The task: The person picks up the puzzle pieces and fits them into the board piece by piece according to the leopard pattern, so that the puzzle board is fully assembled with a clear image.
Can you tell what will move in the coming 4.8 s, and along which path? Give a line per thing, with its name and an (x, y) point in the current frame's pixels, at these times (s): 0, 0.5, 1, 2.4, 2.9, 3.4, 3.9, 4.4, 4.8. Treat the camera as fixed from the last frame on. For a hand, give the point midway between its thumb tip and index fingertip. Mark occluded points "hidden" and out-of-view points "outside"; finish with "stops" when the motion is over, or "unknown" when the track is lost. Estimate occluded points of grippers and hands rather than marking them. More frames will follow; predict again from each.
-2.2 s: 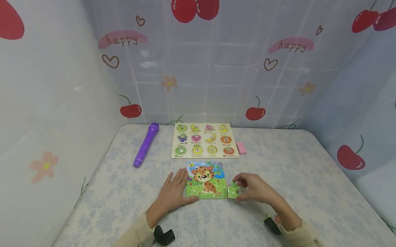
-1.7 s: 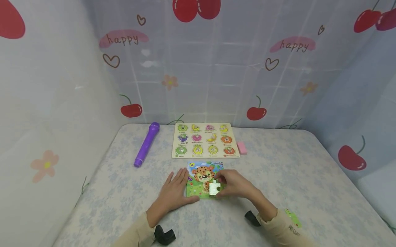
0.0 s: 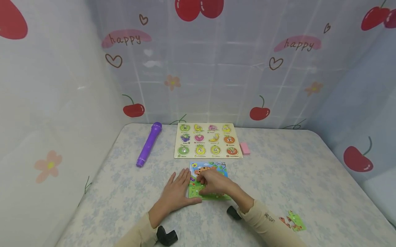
leopard body puzzle piece: (285, 222) (285, 222) (285, 222) (285, 222) (285, 222) (280, 225) (278, 223) stops
right hand: (200, 189) (199, 188) (203, 187) (258, 202) (276, 219) (278, 224) (276, 223) (280, 224) (280, 225)

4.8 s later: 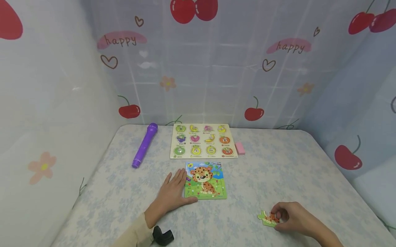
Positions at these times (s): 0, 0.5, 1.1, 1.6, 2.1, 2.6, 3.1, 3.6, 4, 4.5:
leopard body puzzle piece: (269, 219) (268, 215) (260, 206) (245, 195) (233, 189) (218, 185) (208, 188) stops
right hand: (275, 222) (273, 217) (264, 208) (249, 196) (237, 190) (223, 187) (212, 191) stops

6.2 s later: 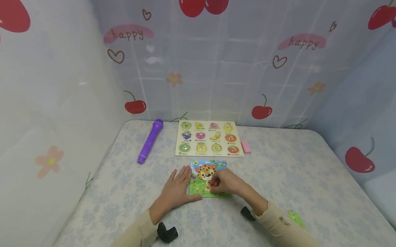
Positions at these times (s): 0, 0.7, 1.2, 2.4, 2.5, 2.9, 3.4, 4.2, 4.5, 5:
green puzzle piece with orange spots: (297, 219) (297, 219) (297, 219) (297, 219) (297, 219) (297, 219) (297, 220) (299, 217) (297, 211) (279, 200)
right hand: (212, 189) (212, 189) (217, 190) (281, 205) (285, 208) (294, 218) (296, 221) (297, 218) (294, 212) (278, 202)

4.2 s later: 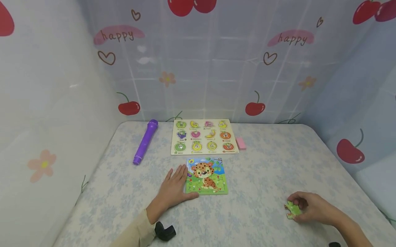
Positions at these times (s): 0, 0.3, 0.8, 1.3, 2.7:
green puzzle piece with orange spots: (293, 209) (291, 203) (273, 194) (257, 187) (221, 183)
right hand: (292, 210) (289, 205) (273, 196) (257, 187) (223, 182)

